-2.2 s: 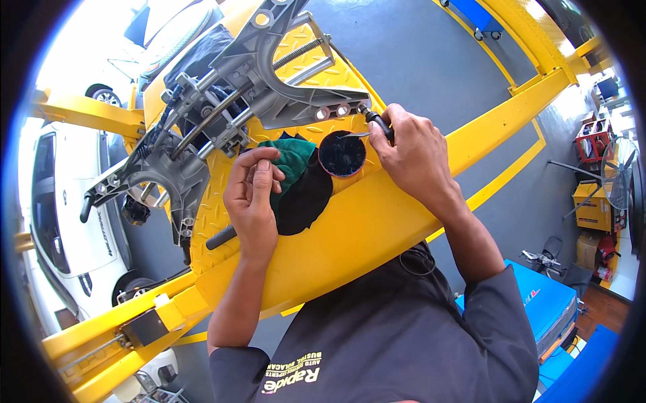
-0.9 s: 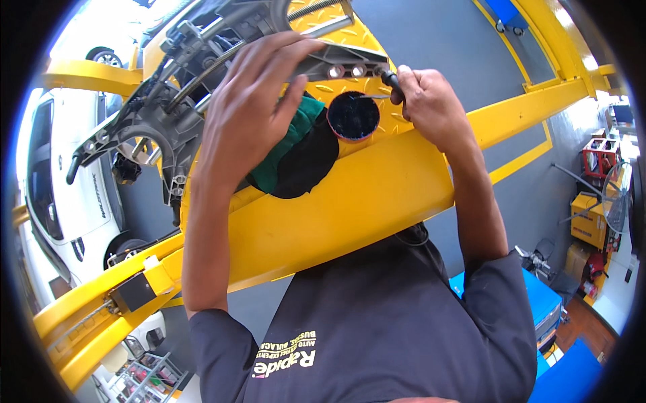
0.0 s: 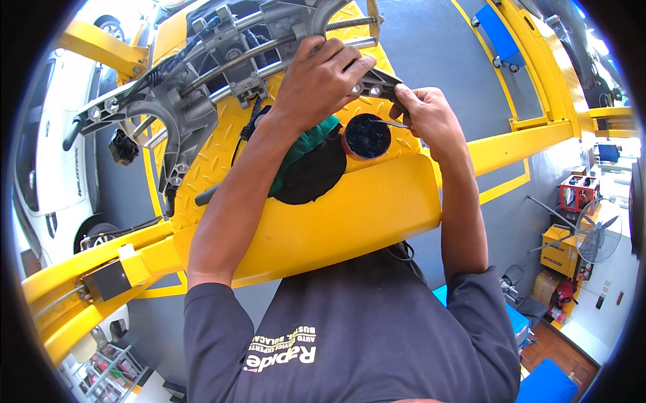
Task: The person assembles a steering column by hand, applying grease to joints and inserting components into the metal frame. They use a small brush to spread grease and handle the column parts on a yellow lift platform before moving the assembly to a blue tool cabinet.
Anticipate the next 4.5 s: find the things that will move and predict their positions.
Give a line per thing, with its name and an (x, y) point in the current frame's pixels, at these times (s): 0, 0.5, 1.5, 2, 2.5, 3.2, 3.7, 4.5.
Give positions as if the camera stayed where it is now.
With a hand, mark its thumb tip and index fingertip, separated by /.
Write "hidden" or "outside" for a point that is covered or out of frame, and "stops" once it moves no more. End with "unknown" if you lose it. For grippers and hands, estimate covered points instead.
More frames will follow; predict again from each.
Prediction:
gray metal clamp assembly with black knob: (237, 60) (245, 59) (236, 60) (238, 61) (219, 58) hidden hidden outside
left hand: (357, 85)/(370, 63) (361, 94)/(375, 60) (84, 182)/(101, 157) (111, 148)/(138, 110) (106, 145)/(122, 130) unknown
right hand: (396, 83)/(394, 114) (431, 60)/(426, 88) (317, 33)/(364, 42) (312, 15)/(340, 19) (305, 4)/(326, 11) unknown

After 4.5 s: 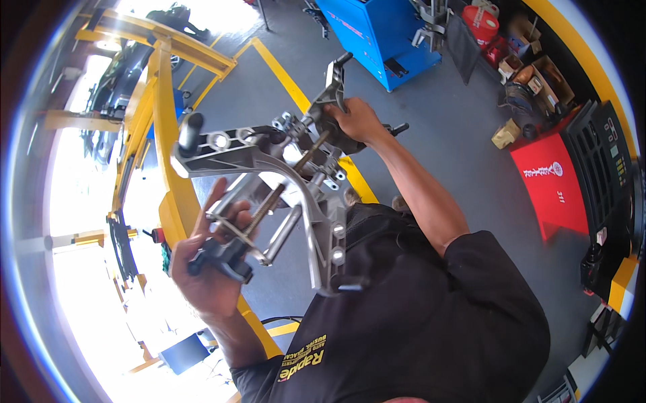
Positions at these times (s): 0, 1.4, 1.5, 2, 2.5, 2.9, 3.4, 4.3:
gray metal clamp assembly with black knob: (301, 163) (368, 145) (369, 145) (372, 146) (373, 129) (369, 121) (367, 119) (360, 116)
left hand: (187, 236)/(218, 192) (329, 154)/(341, 151) (334, 157)/(346, 152) (356, 166)/(370, 161) (368, 152)/(379, 143) (370, 143)/(379, 132) (363, 134)/(373, 122) (360, 124)/(375, 118)
right hand: (324, 108)/(330, 112) (372, 140)/(384, 141) (371, 140)/(382, 141) (390, 123)/(389, 130) (410, 91)/(394, 103) (405, 81)/(390, 91) (400, 77)/(394, 84) (375, 93)/(381, 87)

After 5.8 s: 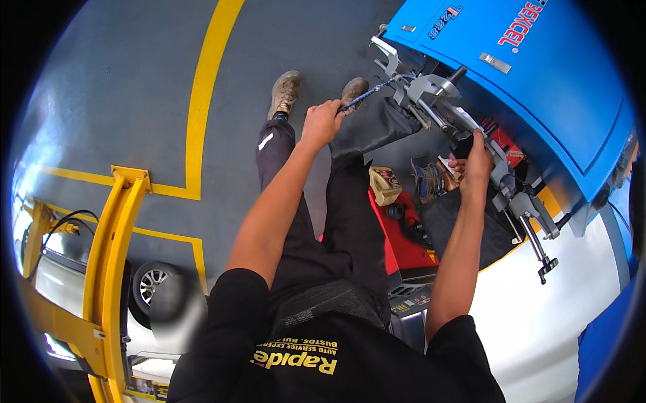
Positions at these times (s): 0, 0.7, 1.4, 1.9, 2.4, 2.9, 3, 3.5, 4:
left hand: (343, 113)/(339, 107) (328, 137)/(327, 130) (340, 147)/(339, 137) (341, 147)/(339, 137) (341, 148)/(340, 139) (345, 155)/(344, 145) (348, 158)/(347, 148) (350, 157)/(347, 149) (360, 159)/(366, 140)
right hand: (470, 129)/(468, 138) (455, 140)/(468, 137) (470, 129)/(470, 135) (479, 132)/(473, 140) (464, 137)/(475, 144) (452, 136)/(479, 125) (459, 127)/(483, 118) (452, 136)/(472, 131) (458, 129)/(475, 126)

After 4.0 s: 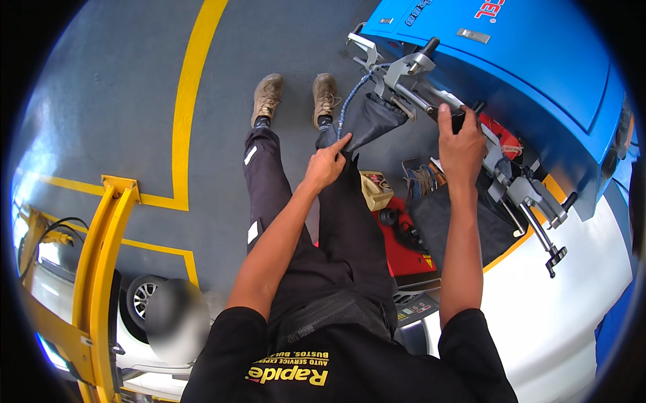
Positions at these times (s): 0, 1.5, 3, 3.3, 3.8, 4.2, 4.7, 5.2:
right hand: (442, 110)/(461, 107) (452, 114)/(469, 114) (450, 117)/(467, 106) (447, 121)/(472, 103) (452, 117)/(468, 105) (442, 129)/(464, 106) (439, 128)/(462, 103) (444, 117)/(463, 110)

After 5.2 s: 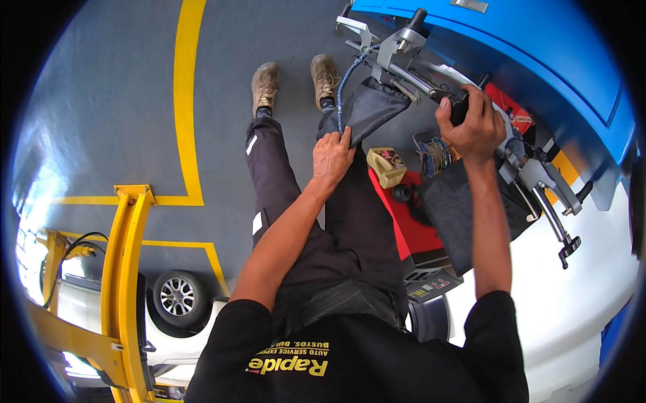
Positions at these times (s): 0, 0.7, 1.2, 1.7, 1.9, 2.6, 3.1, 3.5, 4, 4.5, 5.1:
gray metal clamp assembly with black knob: (399, 60) (398, 62) (406, 66) (397, 64) (402, 64) (401, 68) (408, 70) stops
left hand: (351, 147)/(348, 127) (334, 136)/(334, 124) (318, 142)/(321, 134) (320, 129)/(326, 105) (334, 120)/(336, 102) (319, 114)/(325, 107) (302, 156)/(305, 151) stops
right hand: (444, 97)/(464, 88) (441, 98)/(471, 85) (438, 95)/(470, 95) (362, 133)/(359, 130) (343, 122)/(341, 108) (376, 89)/(376, 77) (403, 104)/(403, 91) (421, 97)/(426, 88) (425, 88)/(427, 82) (415, 79)/(414, 74) (405, 78)/(409, 71)

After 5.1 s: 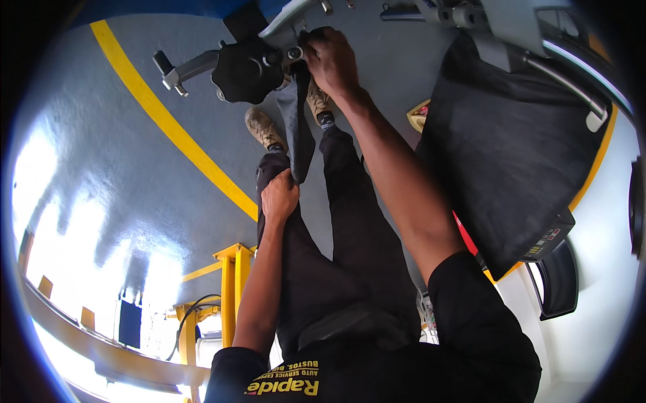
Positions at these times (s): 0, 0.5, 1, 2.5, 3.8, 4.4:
left hand: (293, 182)/(292, 175) (263, 179)/(266, 174) (200, 215)/(206, 207) (253, 274)/(255, 276) (203, 333)/(197, 330) (149, 402)/(147, 402)
right hand: (306, 45)/(302, 36) (468, 199)/(467, 191) unknown

